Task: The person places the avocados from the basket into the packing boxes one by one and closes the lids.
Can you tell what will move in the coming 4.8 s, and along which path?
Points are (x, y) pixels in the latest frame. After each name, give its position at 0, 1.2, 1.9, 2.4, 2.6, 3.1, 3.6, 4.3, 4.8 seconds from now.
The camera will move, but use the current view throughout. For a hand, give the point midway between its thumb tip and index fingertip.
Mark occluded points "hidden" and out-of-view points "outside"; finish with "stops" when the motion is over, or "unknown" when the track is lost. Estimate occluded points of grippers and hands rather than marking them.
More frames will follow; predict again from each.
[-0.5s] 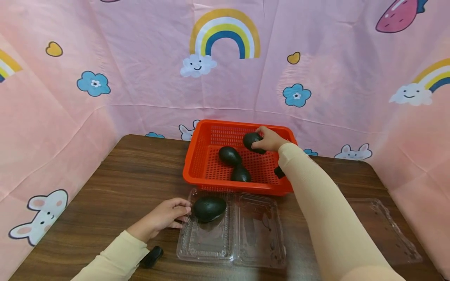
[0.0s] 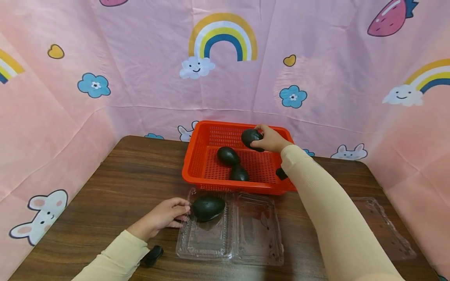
dark green avocado: (252, 140) (254, 142) (249, 146) (244, 154) (242, 159) (236, 172) (228, 188) (217, 208) (215, 217)
right hand: (246, 137) (247, 141) (242, 147) (237, 155) (236, 160) (229, 172) (222, 188) (214, 205) (209, 217)

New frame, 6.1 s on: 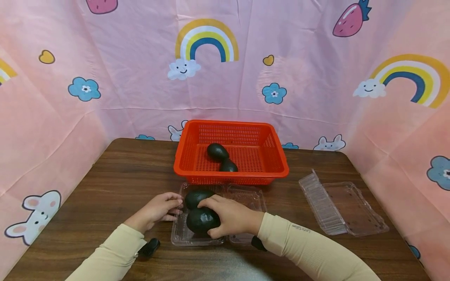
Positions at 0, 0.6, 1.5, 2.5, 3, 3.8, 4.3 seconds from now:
right hand: (196, 219) (194, 221) (192, 224) (192, 226) (193, 225) (196, 212) (215, 192)

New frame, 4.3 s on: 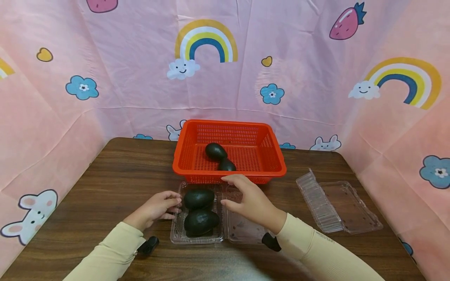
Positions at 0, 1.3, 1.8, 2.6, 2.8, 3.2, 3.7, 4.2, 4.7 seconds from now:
right hand: (214, 191) (255, 204) (260, 216) (261, 222) (261, 225) (260, 226) (264, 226) (266, 228) (268, 229)

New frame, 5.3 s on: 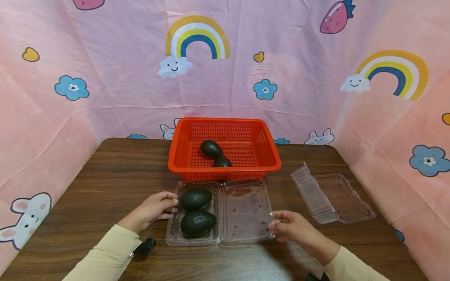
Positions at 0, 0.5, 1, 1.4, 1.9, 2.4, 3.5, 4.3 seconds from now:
dark green avocado: (198, 223) (198, 223) (198, 223) (198, 223) (198, 223) (201, 227) (207, 227) (213, 227)
clear plastic clamshell box: (219, 212) (219, 212) (218, 212) (216, 211) (212, 213) stops
left hand: (170, 200) (170, 201) (170, 201) (170, 202) (170, 204) (170, 208) (174, 212) (178, 215)
right hand: (265, 221) (263, 219) (259, 214) (254, 211) (247, 208) (237, 204) (220, 205) (214, 210)

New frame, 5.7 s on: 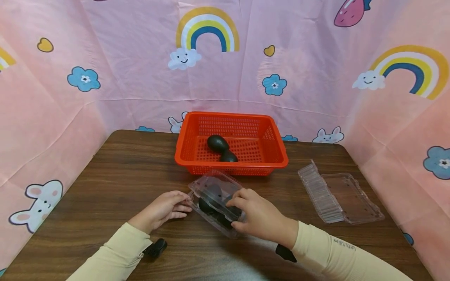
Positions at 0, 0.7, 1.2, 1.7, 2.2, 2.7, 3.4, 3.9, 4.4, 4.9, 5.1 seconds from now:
dark green avocado: (229, 212) (233, 207) (233, 206) (233, 206) (233, 206) (233, 206) (233, 206) (233, 206) (234, 204) (234, 201) (234, 200)
right hand: (222, 216) (222, 222) (221, 225) (222, 225) (239, 213) (252, 213) (241, 227) (237, 230) (238, 229) (242, 225) (244, 221)

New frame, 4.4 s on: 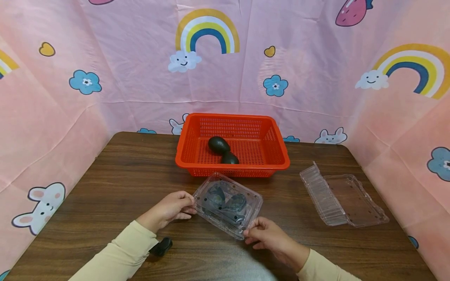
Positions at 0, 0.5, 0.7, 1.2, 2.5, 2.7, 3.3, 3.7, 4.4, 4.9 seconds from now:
dark green avocado: (235, 206) (235, 203) (235, 202) (234, 198) (231, 194) (231, 194) (231, 194) (231, 194) (229, 193) (226, 194)
clear plastic clamshell box: (227, 205) (226, 203) (225, 202) (224, 199) (221, 197) (221, 196) (221, 196) (221, 195) (219, 195) (216, 195)
left hand: (188, 203) (187, 206) (188, 207) (189, 210) (189, 214) (188, 214) (187, 210) (186, 206) (184, 202) (181, 201)
right hand: (239, 232) (243, 227) (245, 224) (245, 217) (242, 208) (242, 208) (241, 209) (242, 205) (241, 201) (237, 200)

